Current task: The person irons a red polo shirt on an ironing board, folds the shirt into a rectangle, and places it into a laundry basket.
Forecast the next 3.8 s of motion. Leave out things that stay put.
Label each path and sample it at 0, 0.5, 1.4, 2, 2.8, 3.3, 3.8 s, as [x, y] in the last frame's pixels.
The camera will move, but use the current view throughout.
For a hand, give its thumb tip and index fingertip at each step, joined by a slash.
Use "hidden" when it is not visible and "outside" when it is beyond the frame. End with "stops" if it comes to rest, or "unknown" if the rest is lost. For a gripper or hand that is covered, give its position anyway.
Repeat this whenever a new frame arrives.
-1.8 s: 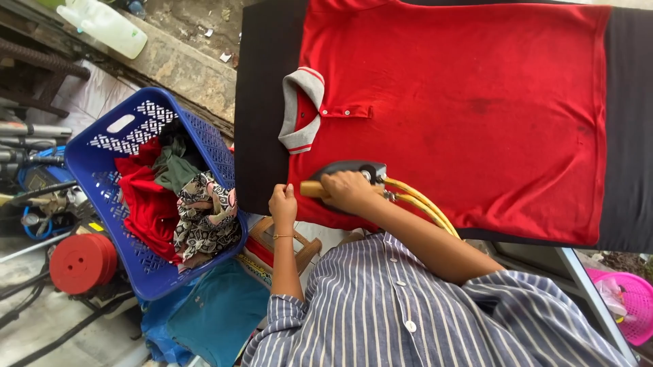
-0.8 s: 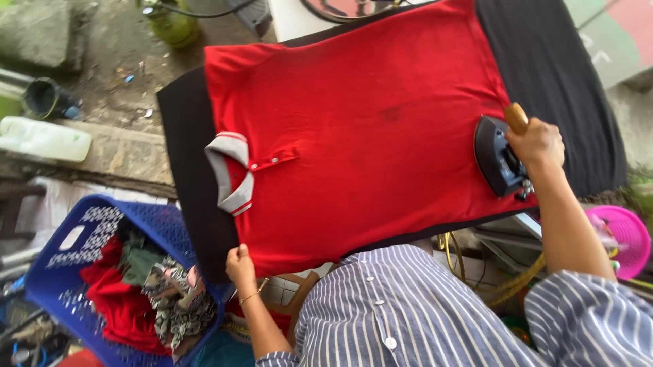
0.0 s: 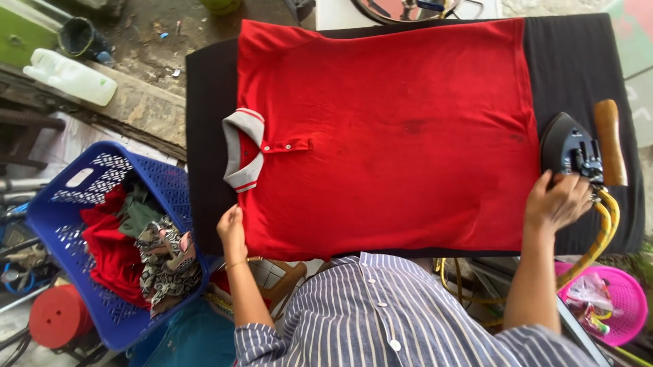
red polo shirt with grey collar: [388, 143] [387, 170] [360, 168] [412, 287] [421, 211] [355, 131] [371, 145]
left hand: [239, 209]/[238, 203] [255, 256]/[261, 264] [273, 178]/[269, 172] [182, 254]/[192, 248] [186, 182]/[194, 183] [211, 104]/[208, 97] [263, 200]/[252, 194]
right hand: [549, 172]/[559, 178] [507, 220]/[501, 209] [445, 175]/[454, 170] [588, 244]/[605, 216] unknown

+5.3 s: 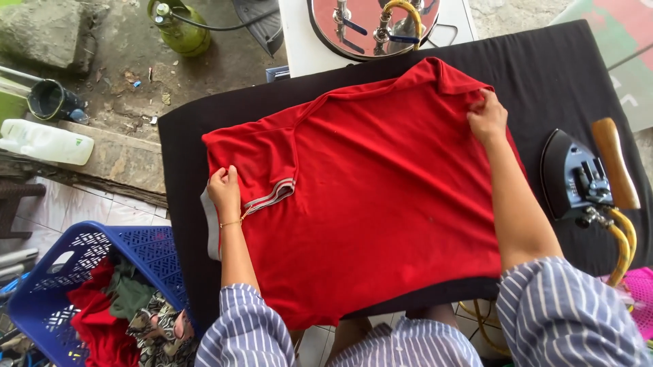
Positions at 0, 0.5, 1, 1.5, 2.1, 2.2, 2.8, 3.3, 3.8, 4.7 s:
red polo shirt with grey collar: [362, 199] [372, 185] [384, 178] [381, 185] [377, 188] [377, 186] [379, 191] [381, 190] [384, 181] [384, 181]
steam iron with wooden handle: [584, 175] [584, 175] [584, 175] [584, 175] [584, 175] [584, 175] [579, 171] [575, 178] [329, 179] [290, 167]
left hand: [231, 167]/[223, 169] [238, 141]/[214, 142] [232, 119]/[224, 117] [250, 267]/[228, 259] [239, 287]/[239, 289] [240, 286]/[239, 289] [239, 240]/[238, 233] [237, 153]/[242, 166] [229, 202]/[220, 202] [227, 206]/[231, 209]
right hand: [475, 111]/[485, 86] [471, 66]/[483, 63] [497, 47]/[514, 34] [527, 250]/[551, 239] [555, 248]/[575, 254] [555, 249]/[575, 255] [600, 149]/[623, 145] [575, 142]/[595, 174] [305, 167]/[329, 161] [262, 162]/[280, 151]

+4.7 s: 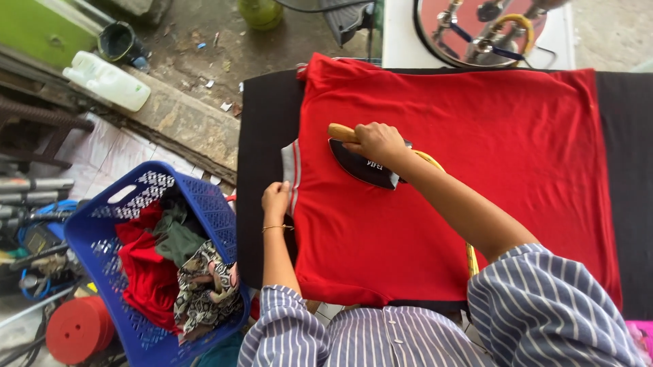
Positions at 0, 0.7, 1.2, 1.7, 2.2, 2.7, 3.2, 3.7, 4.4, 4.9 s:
red polo shirt with grey collar: [449, 183] [449, 183] [449, 183] [449, 183] [449, 183] [449, 183] [449, 183] [449, 183] [443, 190] [447, 207]
steam iron with wooden handle: [367, 158] [606, 141] [505, 195] [348, 209] [363, 262] [513, 264] [630, 220] [632, 174] stops
left hand: [287, 182]/[287, 185] [285, 185]/[288, 189] [286, 180]/[288, 184] [299, 235]/[295, 238] [292, 243]/[293, 250] [289, 241]/[291, 249] [286, 219]/[286, 214] [315, 119]/[310, 110] [298, 125]/[297, 130] [305, 130]/[307, 122]
right hand: [347, 147]/[363, 140] [628, 105]/[642, 125] [504, 173]/[520, 183] [320, 212]/[336, 201] [342, 290]/[356, 271] [515, 251]/[538, 261] [649, 191]/outside outside [590, 129]/[585, 119] [440, 129]/[438, 123]

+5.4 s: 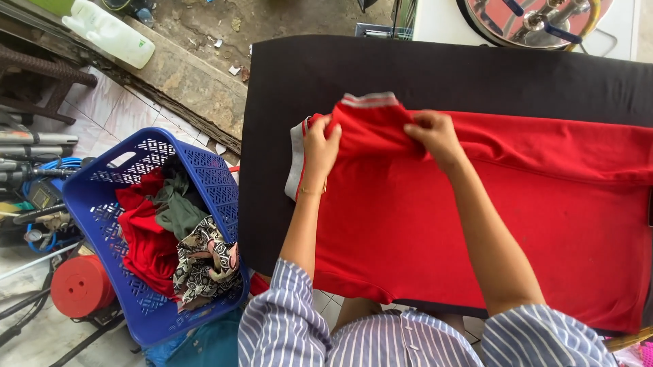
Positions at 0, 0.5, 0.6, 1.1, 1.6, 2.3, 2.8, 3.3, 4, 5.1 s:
red polo shirt with grey collar: [474, 209] [474, 210] [466, 212] [461, 216] [468, 214] [468, 206] [464, 208] [464, 181] [469, 174] [470, 169]
left hand: [341, 126]/[336, 120] [337, 160]/[333, 158] [336, 164]/[330, 161] [319, 168]/[321, 167] [319, 120]/[313, 132] [308, 179]/[301, 166] [310, 265]/[300, 281] [305, 188]/[309, 195] [327, 191]/[319, 198] [340, 164]/[342, 149]
right hand: [402, 129]/[406, 119] [441, 157]/[448, 154] [510, 173]/[512, 176] [635, 183]/[643, 190] [601, 183]/[617, 172] [614, 231]/[642, 221] [615, 296]/[641, 303] outside [517, 215]/[521, 215] [557, 193]/[557, 179]

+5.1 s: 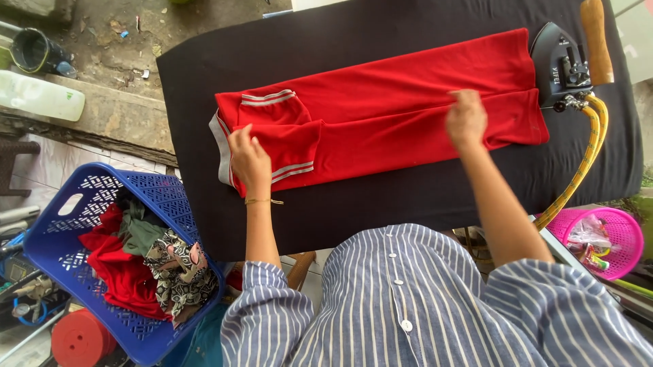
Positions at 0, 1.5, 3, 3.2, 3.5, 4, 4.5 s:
red polo shirt with grey collar: [377, 112] [388, 114] [456, 137] [455, 139] [364, 148] [356, 150] [320, 158]
left hand: [253, 140]/[249, 126] [238, 194]/[237, 196] [303, 217]/[305, 220] [324, 212]/[327, 219] [274, 149]/[295, 146] [294, 149]/[281, 130] [383, 132]/[354, 118]
right hand: [451, 107]/[446, 95] [533, 130]/[545, 130] unknown

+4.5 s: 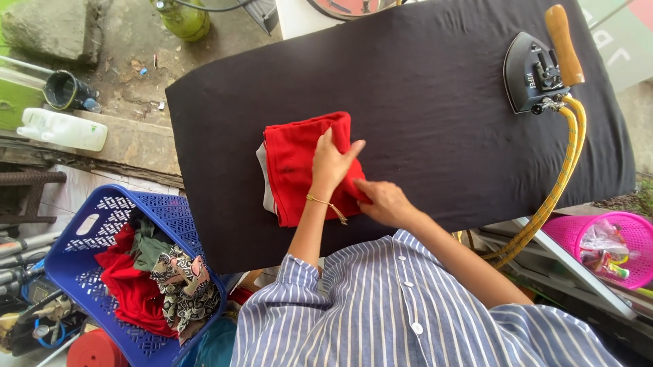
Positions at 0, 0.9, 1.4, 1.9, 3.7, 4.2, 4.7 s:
red polo shirt with grey collar: [308, 170] [401, 76] [406, 116] [406, 118] [407, 125] stops
left hand: [361, 142]/[337, 132] [347, 139]/[352, 141] [356, 174]/[352, 171] [356, 182]/[357, 186] unknown
right hand: [361, 206]/[357, 184] [455, 147]/[442, 139] [460, 185]/[448, 178] [458, 164]/[460, 174] [477, 170]/[477, 172] [478, 170]/[477, 174] [534, 50]/[565, 36]

